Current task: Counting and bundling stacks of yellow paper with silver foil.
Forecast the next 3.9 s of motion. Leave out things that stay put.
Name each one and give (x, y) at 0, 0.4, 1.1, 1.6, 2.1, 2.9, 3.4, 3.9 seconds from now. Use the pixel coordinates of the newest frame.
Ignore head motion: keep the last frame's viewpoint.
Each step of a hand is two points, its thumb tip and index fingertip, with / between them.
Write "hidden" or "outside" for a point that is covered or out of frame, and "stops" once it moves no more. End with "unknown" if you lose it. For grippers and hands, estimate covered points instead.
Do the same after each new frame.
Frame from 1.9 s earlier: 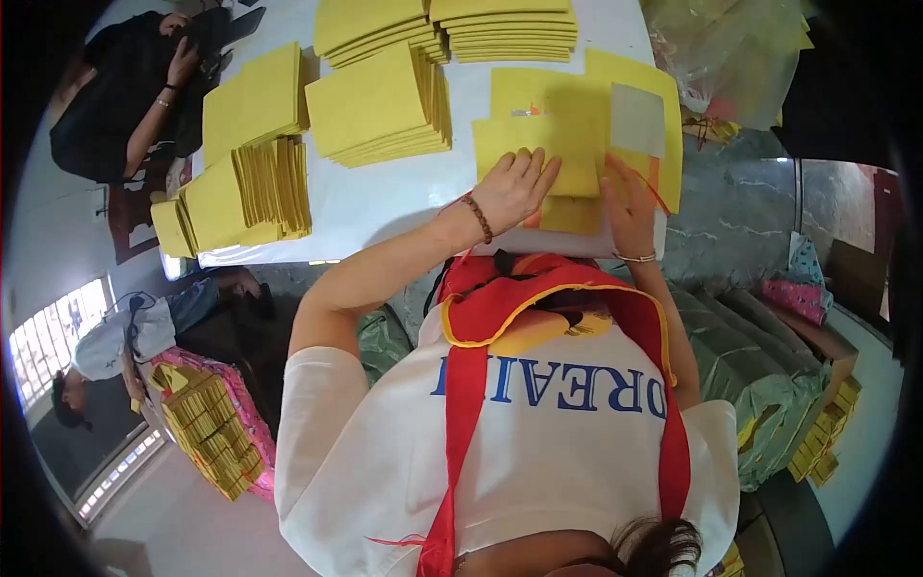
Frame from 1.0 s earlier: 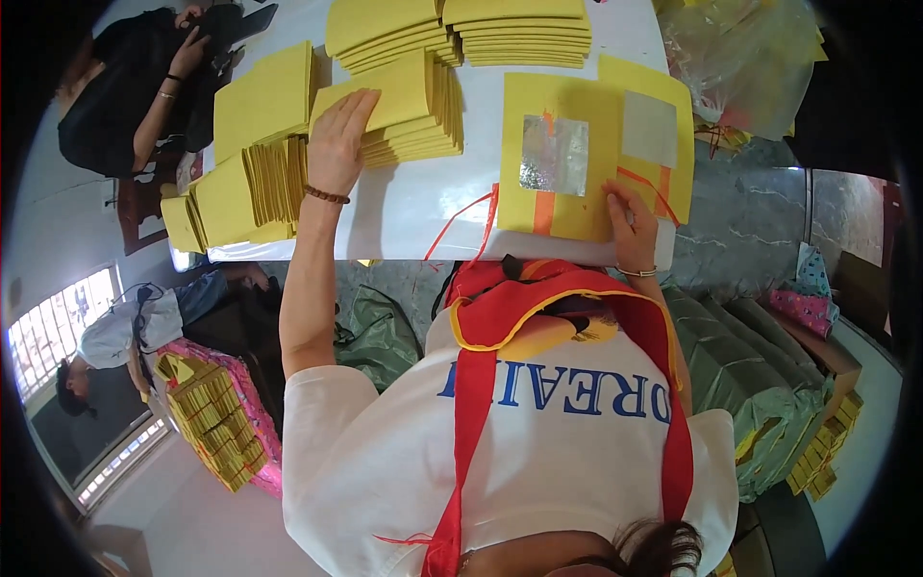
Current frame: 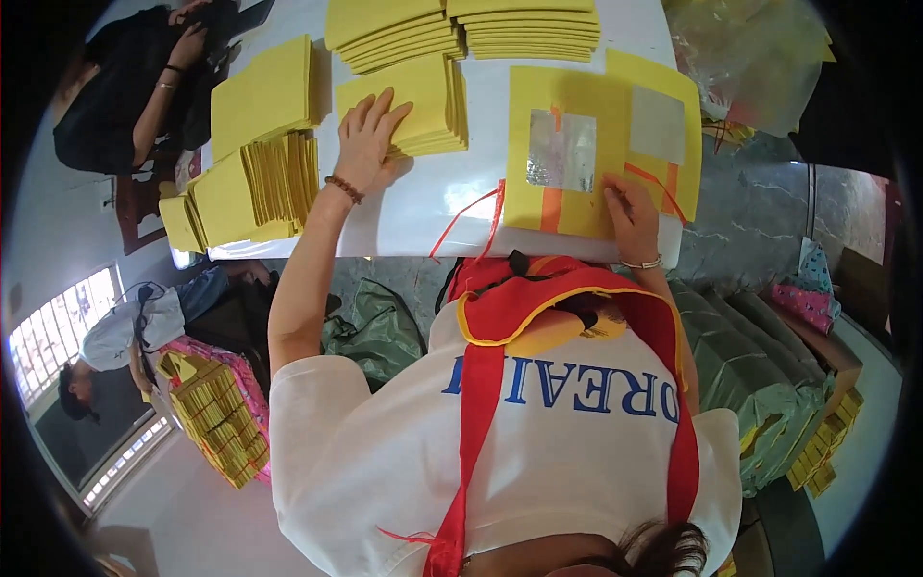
folded yellow foil paper bundle: (565, 150) (565, 150) (562, 147) (563, 147) (563, 148) (563, 148) (567, 147) (563, 179)
left hand: (386, 153)/(406, 104) (475, 169)/(499, 136) (541, 212)/(541, 205) (533, 204)/(534, 198) (535, 195)/(533, 194) (532, 192)/(534, 192) (501, 176)/(541, 160) (513, 218)/(526, 199)
right hand: (612, 194)/(612, 180) (604, 193)/(605, 171) (613, 174)/(606, 164) (614, 173)/(607, 163) (602, 206)/(602, 175) (606, 201)/(603, 175) (611, 203)/(607, 186) (595, 231)/(594, 209)

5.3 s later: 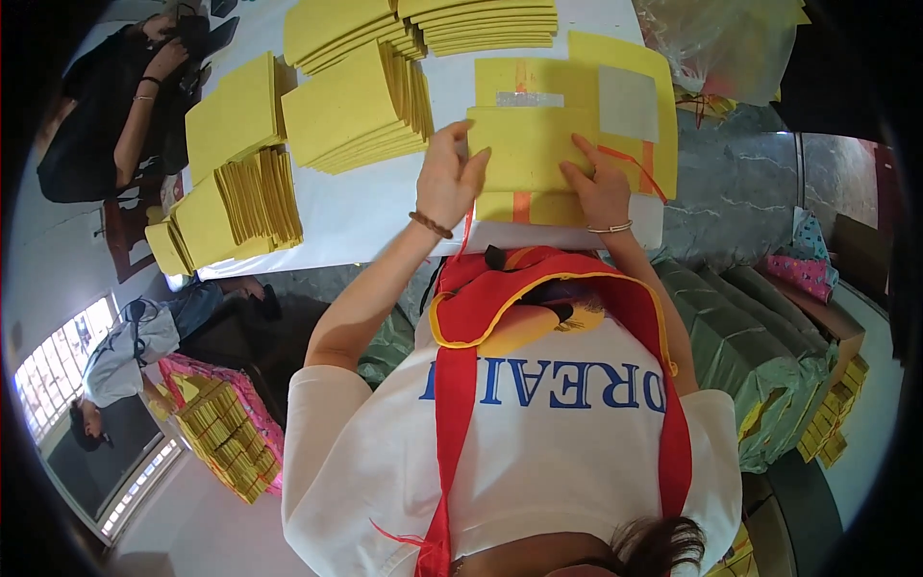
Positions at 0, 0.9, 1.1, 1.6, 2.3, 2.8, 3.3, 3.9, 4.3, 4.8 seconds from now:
folded yellow foil paper bundle: (531, 149) (531, 147) (531, 146) (533, 145) (344, 99) (353, 103) (332, 97) stops
folded yellow foil paper bundle: (534, 84) (534, 84) (534, 84) (534, 84) (534, 84) (534, 84) (534, 84) (537, 129) stops
left hand: (484, 157)/(469, 132) (543, 179)/(547, 141) (536, 197)/(544, 153) (530, 175)/(545, 144) (329, 136)/(350, 93) (358, 159)/(365, 105) (357, 154)/(368, 94) (505, 204)/(505, 193) (504, 186)/(502, 180) (496, 181)/(498, 180)
right hand: (565, 169)/(576, 140) (543, 187)/(565, 145) (546, 186)/(563, 146) (602, 143)/(593, 118) (590, 163)/(577, 146) (582, 170)/(579, 151) (598, 167)/(598, 144) (587, 165)/(591, 143) (605, 163)/(576, 162) (614, 157)/(576, 157)

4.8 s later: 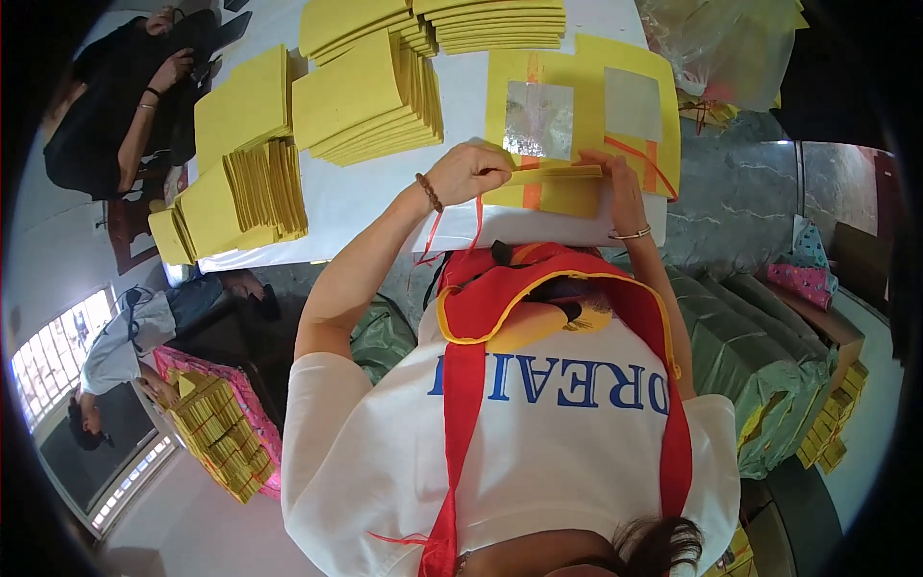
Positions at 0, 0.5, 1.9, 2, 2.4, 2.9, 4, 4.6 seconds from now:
folded yellow foil paper bundle: (544, 124) (544, 126) (545, 156) (544, 154) (538, 178) (540, 151) (537, 143) (535, 144)
left hand: (503, 177)/(504, 176) (504, 169)/(504, 170) (493, 196)/(507, 179) (495, 195)/(506, 177) (484, 219)/(506, 204) (491, 190)/(498, 171) (492, 148)/(480, 124) (551, 175)/(551, 134)
right hand: (618, 156)/(581, 156) (584, 186)/(583, 163) (586, 207)/(582, 189) (581, 204)/(578, 188) (576, 247)/(552, 218) (568, 185)/(565, 181) (568, 159)/(577, 133) (569, 161)/(583, 131)

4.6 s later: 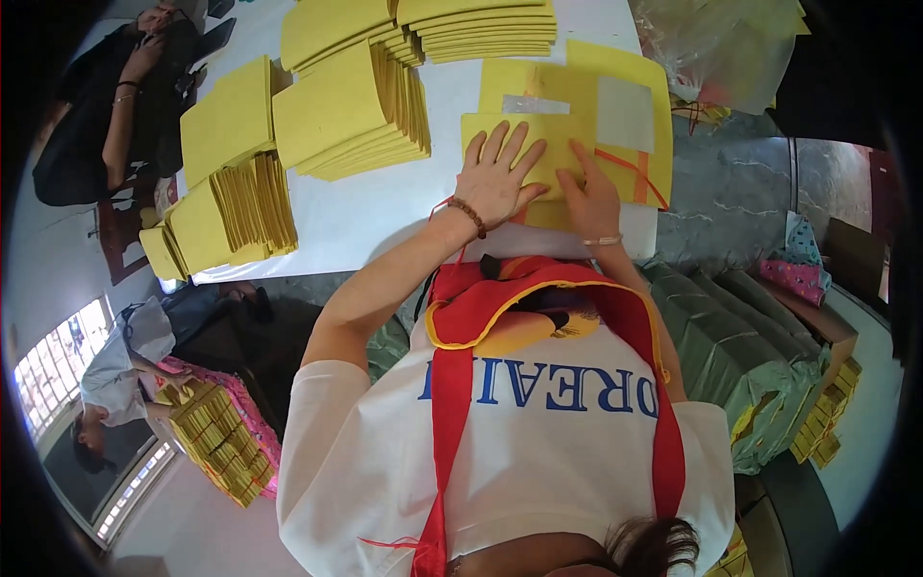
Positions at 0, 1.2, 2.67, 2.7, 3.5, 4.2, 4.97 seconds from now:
folded yellow foil paper bundle: (525, 156) (527, 154) (345, 102) (346, 102) (326, 104) stops
folded yellow foil paper bundle: (538, 87) (538, 87) (538, 87) (538, 87) (538, 87) (537, 123) (531, 172)
left hand: (541, 186)/(541, 144) (535, 203)/(540, 152) (332, 148)/(356, 98) (335, 151)/(357, 100) (402, 169)/(414, 116) (495, 177)/(495, 161) (481, 213)/(487, 198)
right hand: (559, 173)/(574, 140) (536, 166)/(557, 128) (563, 196)/(562, 172) (562, 196)/(562, 172) (566, 191)/(567, 163) (588, 178)/(581, 153) (576, 222)/(569, 206)

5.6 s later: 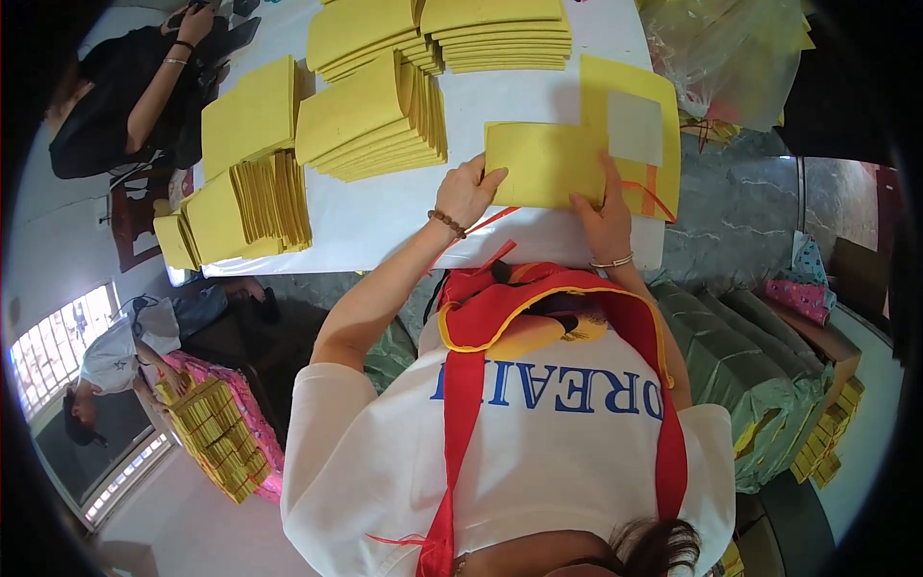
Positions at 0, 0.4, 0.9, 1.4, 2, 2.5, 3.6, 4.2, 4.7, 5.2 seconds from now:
folded yellow foil paper bundle: (545, 166) (543, 166) (541, 165) (541, 165) (542, 168) (544, 166) (534, 137) (340, 93) (361, 105) (359, 112)
left hand: (502, 171)/(496, 170) (502, 168)/(492, 170) (498, 166)/(487, 161) (557, 182)/(564, 152) (556, 190)/(563, 159) (544, 208)/(562, 176) (509, 170)/(532, 128) (332, 127)/(345, 91) (360, 140)/(372, 106) (369, 145)/(374, 113)
right hand: (579, 195)/(594, 157) (575, 194)/(579, 164) (572, 189)/(580, 159) (570, 187)/(577, 158) (551, 228)/(572, 184) (551, 228)/(572, 181) (590, 198)/(625, 158) (528, 247)/(518, 231) (504, 260)/(493, 242) (501, 214)/(491, 204)

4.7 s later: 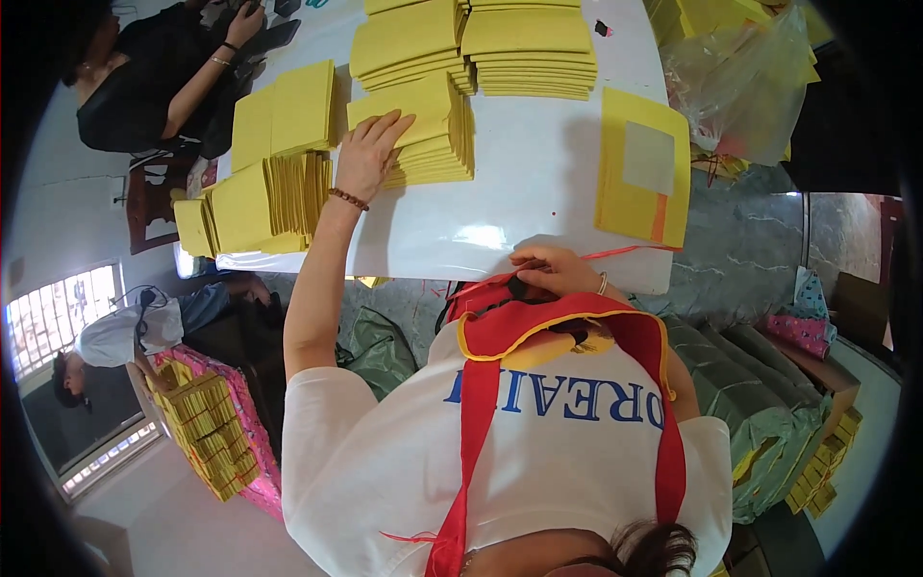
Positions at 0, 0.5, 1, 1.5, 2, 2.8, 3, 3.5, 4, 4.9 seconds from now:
folded yellow foil paper bundle: (401, 113) (399, 119) (399, 119) (399, 119) (399, 119) (405, 121) (406, 125) (415, 146) hidden hidden
stack of folded yellow paper: (415, 133) (415, 133) (415, 133) (415, 133) (415, 133) (411, 133) (413, 136) (419, 149) (471, 150) (501, 142)
right hand: (521, 276)/(511, 259) (522, 231)/(512, 221) (435, 135)/(454, 95) (456, 148)/(452, 134) (459, 159)/(465, 144) (434, 127)/(468, 97) (439, 125)/(468, 99) (460, 155)/(488, 106) (508, 179)/(532, 99) (545, 170)/(528, 149)

